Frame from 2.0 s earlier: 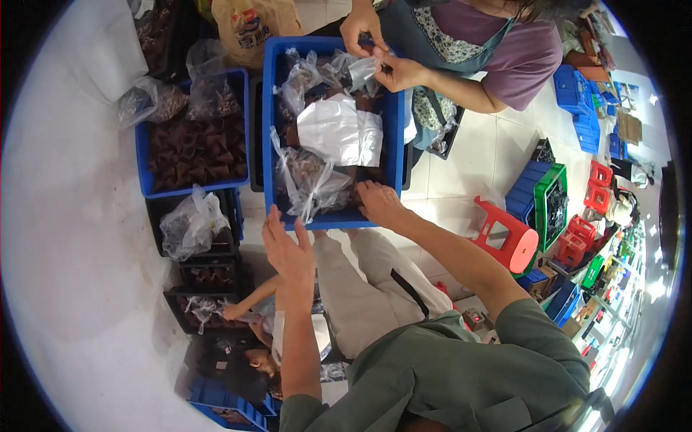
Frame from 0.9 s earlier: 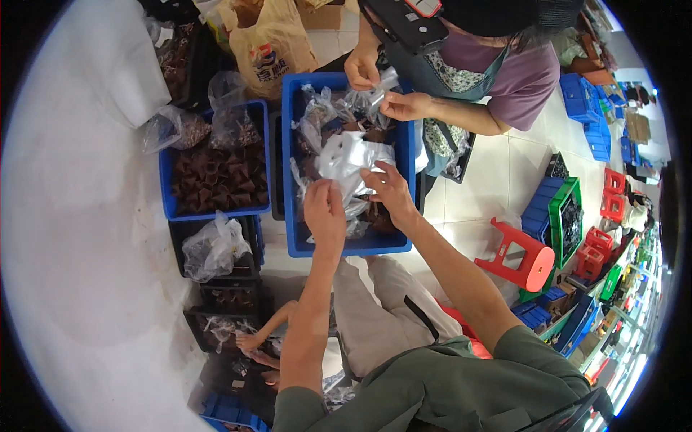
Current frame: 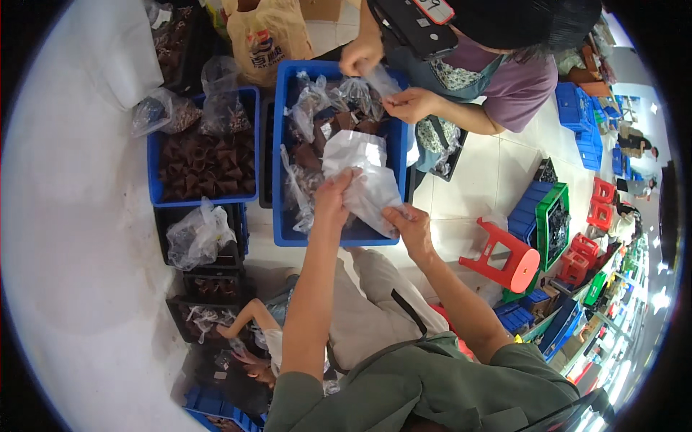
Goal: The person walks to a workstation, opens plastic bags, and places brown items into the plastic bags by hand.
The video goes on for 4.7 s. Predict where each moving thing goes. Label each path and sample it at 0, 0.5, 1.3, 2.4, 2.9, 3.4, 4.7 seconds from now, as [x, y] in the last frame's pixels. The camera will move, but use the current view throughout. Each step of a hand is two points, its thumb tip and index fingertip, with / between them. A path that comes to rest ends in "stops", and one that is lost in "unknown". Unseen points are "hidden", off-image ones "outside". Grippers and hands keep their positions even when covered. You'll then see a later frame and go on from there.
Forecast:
small clear plastic bag: [378, 203] [387, 234] [364, 251] [361, 254] [356, 242] [361, 247] [347, 240]
left hand: [347, 170]/[354, 168] [326, 159]/[318, 162] [359, 262]/[359, 248] [349, 255]/[344, 251] [354, 244]/[355, 239] [352, 270]/[339, 262] [333, 265]/[326, 251]
right hand: [385, 208]/[384, 216] [413, 222]/[408, 227] [377, 259]/[371, 234] [372, 240]/[379, 240] [369, 240]/[370, 229] [376, 218]/[378, 218] [377, 214]/[368, 206]

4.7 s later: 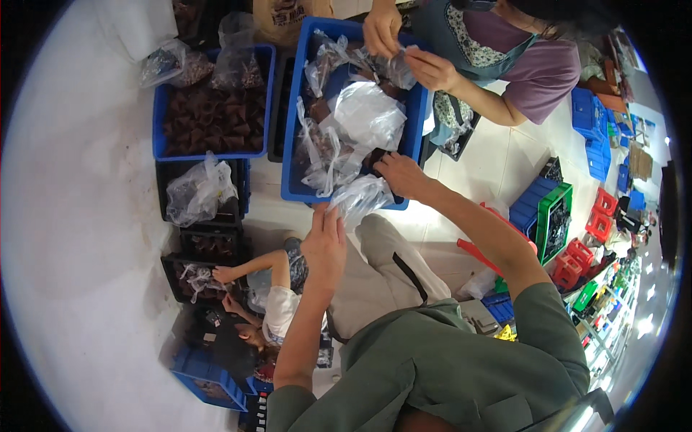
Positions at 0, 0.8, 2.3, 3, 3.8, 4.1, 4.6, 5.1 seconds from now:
small clear plastic bag: [359, 198] [354, 177] [360, 179] [359, 184] [365, 190] [364, 181] [366, 178] [353, 170]
brown cone-shaped item: [375, 163] [363, 195] [353, 182] [351, 184] hidden hidden hidden hidden
left hand: [342, 222]/[336, 206] [353, 214]/[334, 191] [326, 204]/[330, 193] [350, 193]/[349, 202] [370, 187]/[372, 189] [363, 177]/[365, 178] [364, 176]/[356, 171] [353, 186]/[357, 175]
right hand: [389, 178]/[381, 169] [375, 192]/[379, 186] [400, 176]/[397, 180] [387, 181]/[391, 180] [375, 182]/[371, 174] [377, 171]/[378, 171] [377, 193]/[377, 188] [363, 169]/[355, 158]

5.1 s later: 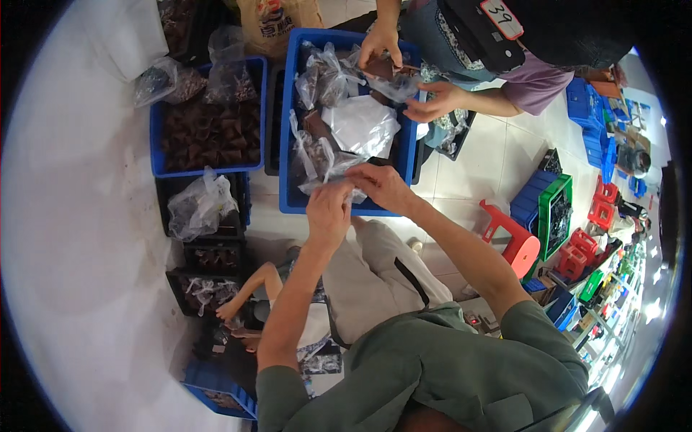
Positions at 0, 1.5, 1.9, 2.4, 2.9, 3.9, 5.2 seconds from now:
small clear plastic bag: hidden hidden hidden hidden hidden [394, 186] [369, 217]
left hand: [348, 197]/[351, 187] [342, 200]/[342, 200] [310, 207]/[304, 210] [326, 205]/[317, 191] [369, 166]/[363, 158] [361, 176]/[348, 168] [381, 224]/[376, 224]
right hand: [357, 180]/[348, 170] [358, 175]/[362, 173] [356, 158]/[359, 156] [370, 139]/[372, 135] [382, 135]/[385, 135] [402, 199]/[404, 193] [381, 225]/[396, 219]

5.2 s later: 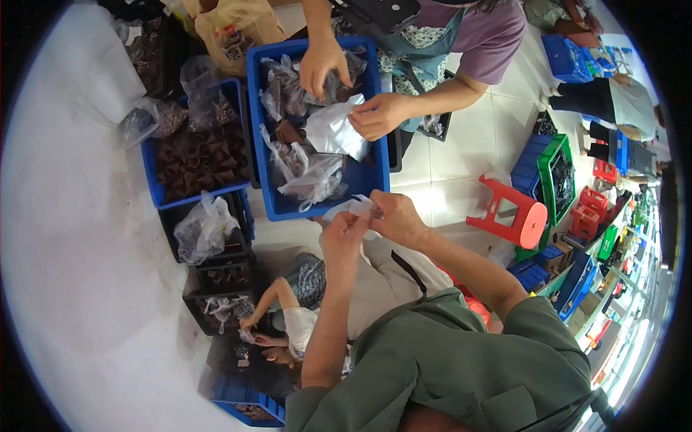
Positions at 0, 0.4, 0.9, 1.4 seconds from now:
small clear plastic bag: [353, 213] [363, 215] [368, 235] [372, 244]
left hand: [365, 217]/[361, 218] [345, 231]/[340, 230] [351, 241]/[337, 228] [350, 250]/[357, 242]
right hand: [365, 219]/[379, 211] [381, 194]/[386, 198] [364, 201]/[370, 197] [378, 228]/[371, 211]

